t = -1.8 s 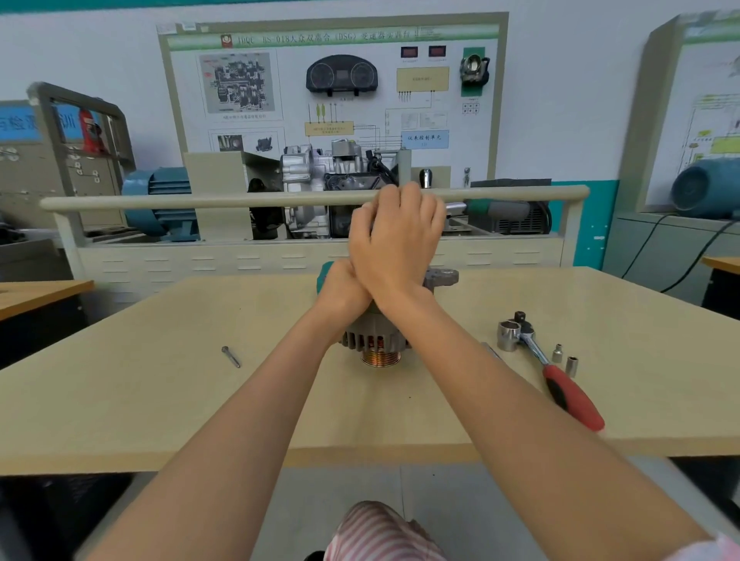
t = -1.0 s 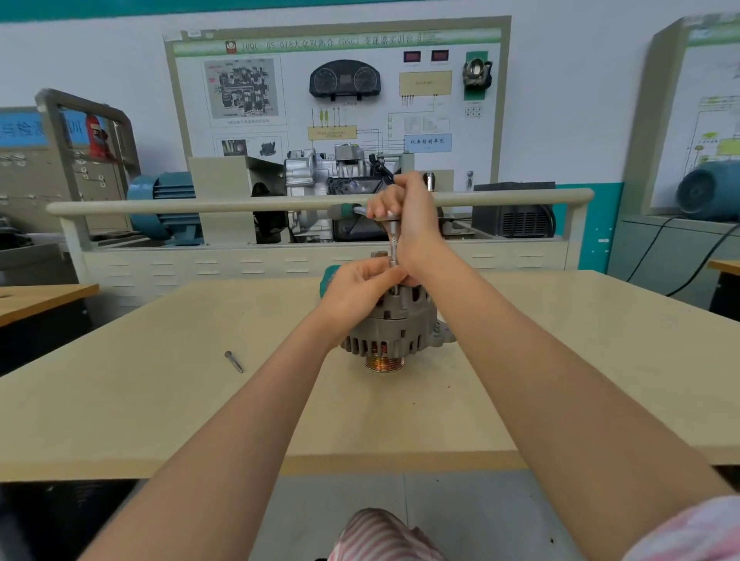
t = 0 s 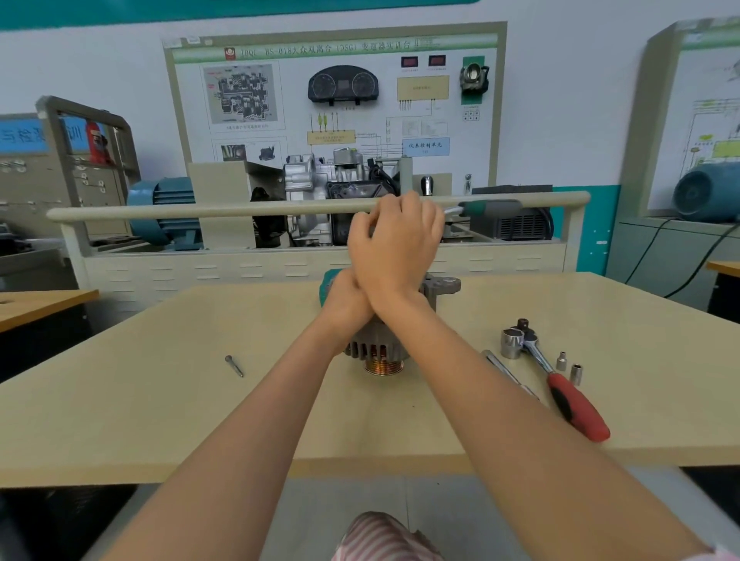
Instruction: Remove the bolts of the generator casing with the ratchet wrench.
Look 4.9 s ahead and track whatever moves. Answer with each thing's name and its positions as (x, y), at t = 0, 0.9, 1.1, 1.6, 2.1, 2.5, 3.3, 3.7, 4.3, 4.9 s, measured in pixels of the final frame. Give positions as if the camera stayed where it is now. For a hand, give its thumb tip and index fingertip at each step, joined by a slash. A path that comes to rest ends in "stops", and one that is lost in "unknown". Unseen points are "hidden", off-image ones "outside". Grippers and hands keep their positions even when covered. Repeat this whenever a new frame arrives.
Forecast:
green-handled ratchet wrench with socket extension: (452, 211) (408, 210) (379, 216) (430, 207) (461, 220) (384, 216) (377, 211) (442, 206) (460, 222) (445, 209)
left hand: (384, 283)/(392, 291) (401, 270)/(413, 276) (403, 268)/(417, 275) (394, 274)/(406, 279) (384, 284)/(391, 291) (407, 266)/(417, 276) (399, 276)/(411, 281) (396, 275)/(401, 279) (379, 278)/(385, 284) (391, 277)/(401, 280)
right hand: (372, 212)/(374, 226) (373, 184)/(378, 224) (387, 183)/(386, 203) (375, 187)/(374, 225) (377, 221)/(385, 223) (393, 180)/(395, 209) (389, 188)/(384, 212) (364, 200)/(367, 233) (370, 232)/(389, 214) (364, 206)/(371, 233)

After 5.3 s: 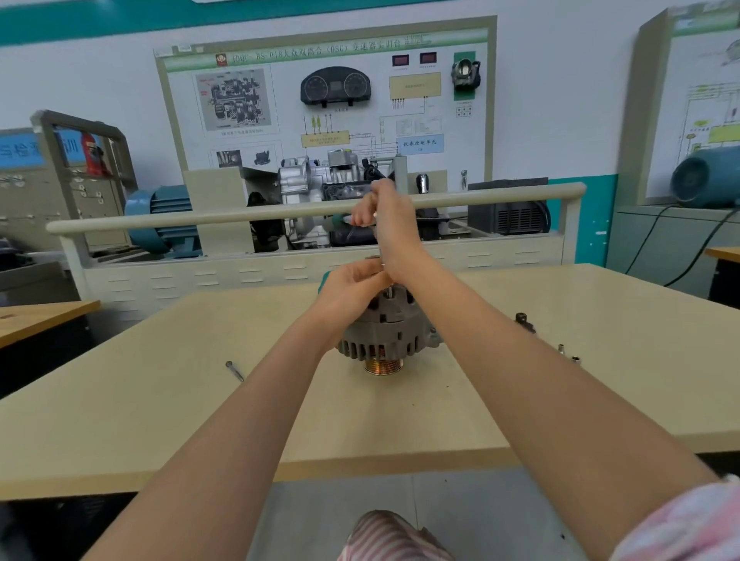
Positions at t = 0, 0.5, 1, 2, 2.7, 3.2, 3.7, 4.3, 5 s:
green-handled ratchet wrench with socket extension: (360, 220) (449, 225) (394, 217) (384, 219) (440, 210) (385, 221) (438, 207) (377, 216) (382, 213)
left hand: (397, 271)/(406, 270) (382, 282)/(392, 284) (401, 265)/(409, 267) (400, 267)/(410, 264) (380, 276)/(389, 280) (399, 265)/(412, 266) (377, 281)/(386, 286) (398, 268)/(412, 266) (396, 272)/(404, 272)
right hand: (374, 188)/(365, 219) (380, 216)/(386, 215) (391, 186)/(385, 216) (378, 190)/(379, 219) (360, 220)/(374, 214) (378, 189)/(388, 206) (360, 213)/(367, 224) (384, 184)/(397, 201) (370, 184)/(370, 217)

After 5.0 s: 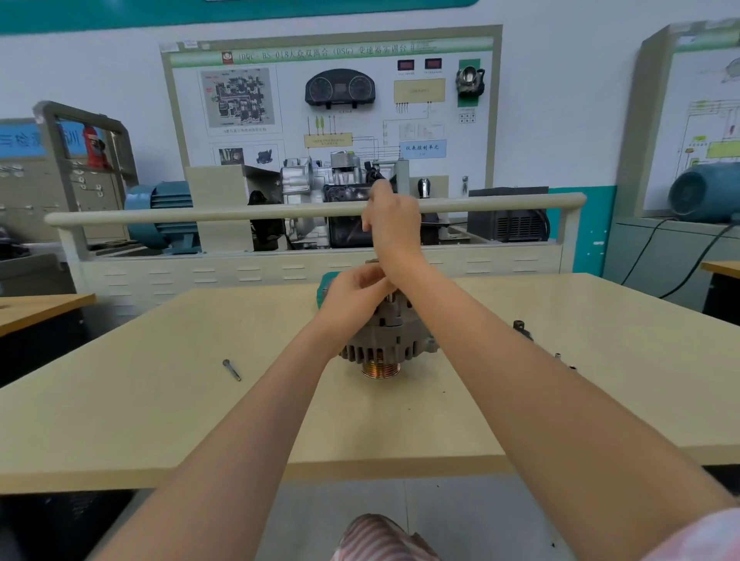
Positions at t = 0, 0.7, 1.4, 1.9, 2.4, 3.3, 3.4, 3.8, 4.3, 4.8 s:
green-handled ratchet wrench with socket extension: (385, 216) (438, 214) (442, 213) (384, 218) (385, 220) (389, 220) (386, 219) (434, 213) (443, 215) (387, 221)
left hand: (397, 275)/(405, 275) (382, 282)/(392, 287) (379, 278)/(386, 282) (395, 274)/(402, 271) (399, 267)/(404, 270) (400, 267)/(407, 271) (396, 272)/(403, 276) (385, 279)/(395, 284) (376, 283)/(387, 288) (399, 270)/(404, 266)
right hand: (374, 188)/(374, 220) (362, 209)/(363, 234) (364, 218)/(371, 226) (378, 194)/(380, 216) (374, 191)/(379, 219) (385, 191)/(385, 215) (376, 203)/(366, 227) (363, 207)/(367, 232) (366, 226)/(376, 226) (387, 192)/(396, 212)

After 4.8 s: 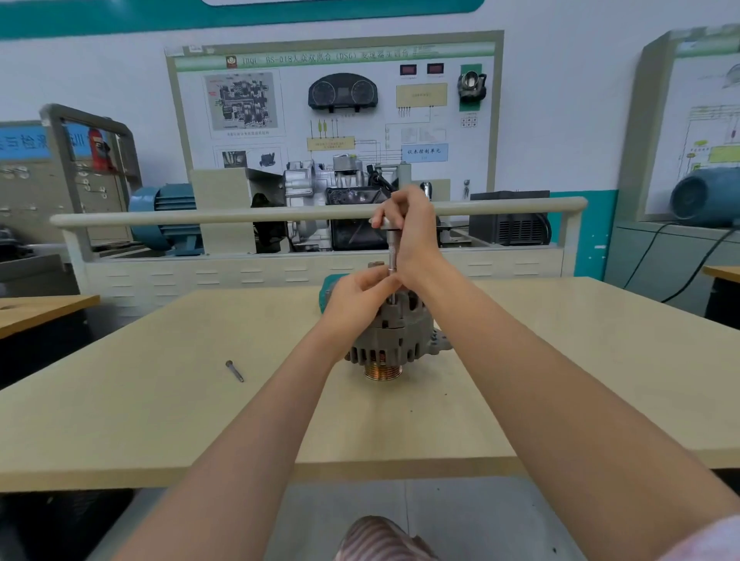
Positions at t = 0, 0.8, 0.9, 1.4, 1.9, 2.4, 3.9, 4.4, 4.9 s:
green-handled ratchet wrench with socket extension: (391, 224) (387, 221) (383, 220) (444, 217) (390, 219) (378, 218) (383, 222) (433, 213) (406, 216)
left hand: (402, 273)/(407, 269) (399, 270)/(405, 267) (399, 272)/(405, 267) (373, 284)/(386, 289) (402, 273)/(416, 274) (400, 274)/(409, 272) (400, 272)/(411, 269) (383, 284)/(394, 286) (391, 280)/(402, 286)
right hand: (391, 196)/(399, 216) (389, 190)/(397, 213) (387, 192)/(391, 215) (366, 227)/(378, 217) (381, 193)/(389, 223) (380, 195)/(380, 223) (394, 189)/(394, 208) (369, 213)/(371, 234) (370, 213)/(373, 233)

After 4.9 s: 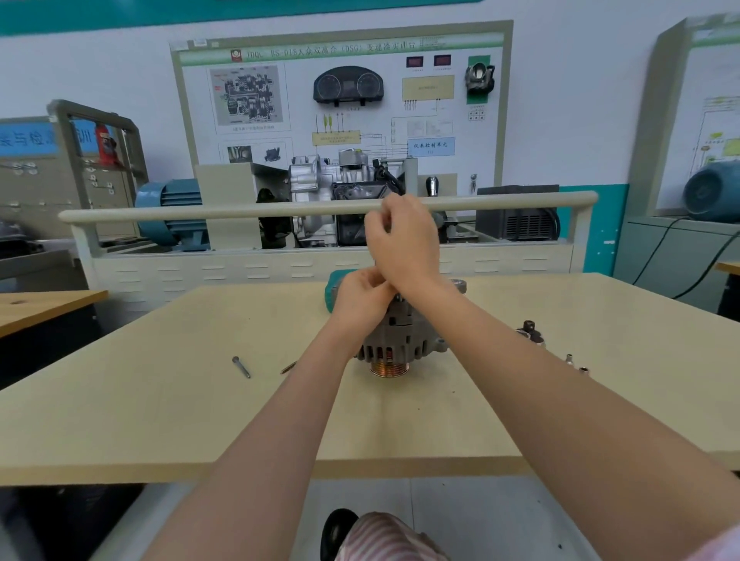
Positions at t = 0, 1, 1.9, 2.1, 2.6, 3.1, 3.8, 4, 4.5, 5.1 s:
green-handled ratchet wrench with socket extension: (414, 212) (446, 210) (454, 214) (447, 208) (434, 210) (396, 219) (451, 212) (447, 211) (401, 219) (398, 217)
left hand: (398, 277)/(410, 283) (394, 280)/(404, 286) (386, 281)/(393, 286) (397, 279)/(405, 281) (391, 282)/(401, 288) (409, 268)/(412, 261) (394, 279)/(404, 285) (403, 275)/(414, 279) (407, 269)/(421, 268) (410, 268)/(420, 266)
right hand: (378, 208)/(380, 229) (373, 202)/(380, 234) (376, 215)/(388, 214) (371, 203)/(380, 235) (377, 208)/(376, 230) (399, 187)/(399, 209) (380, 203)/(383, 224) (377, 200)/(387, 231) (392, 197)/(385, 227) (392, 189)/(396, 219)

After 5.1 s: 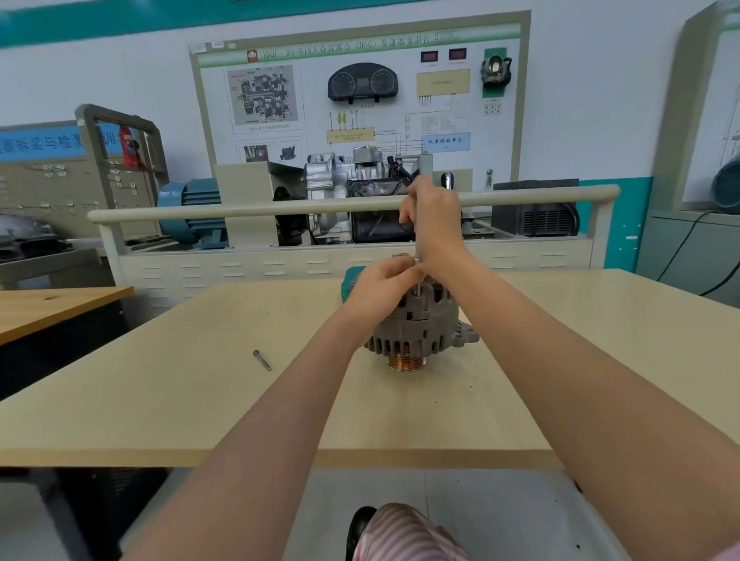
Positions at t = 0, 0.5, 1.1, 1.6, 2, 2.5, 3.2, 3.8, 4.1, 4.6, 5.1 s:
green-handled ratchet wrench with socket extension: (416, 213) (443, 198) (414, 212) (464, 202) (391, 210) (437, 208) (450, 208) (454, 203) (449, 201) (430, 208) (419, 206)
left hand: (427, 263)/(437, 262) (409, 277)/(420, 283) (425, 264)/(434, 256) (401, 279)/(412, 285) (430, 262)/(438, 264) (419, 271)/(430, 269) (417, 274)/(427, 273) (415, 281)/(421, 283) (419, 273)/(436, 275) (422, 270)/(436, 275) (425, 260)/(441, 262)
right hand: (409, 186)/(414, 215) (389, 200)/(390, 226) (415, 178)/(420, 203) (388, 206)/(393, 219) (420, 178)/(421, 201) (408, 180)/(407, 215) (404, 186)/(401, 222) (397, 198)/(397, 219) (402, 189)/(409, 219) (403, 183)/(407, 215) (409, 185)/(415, 211)

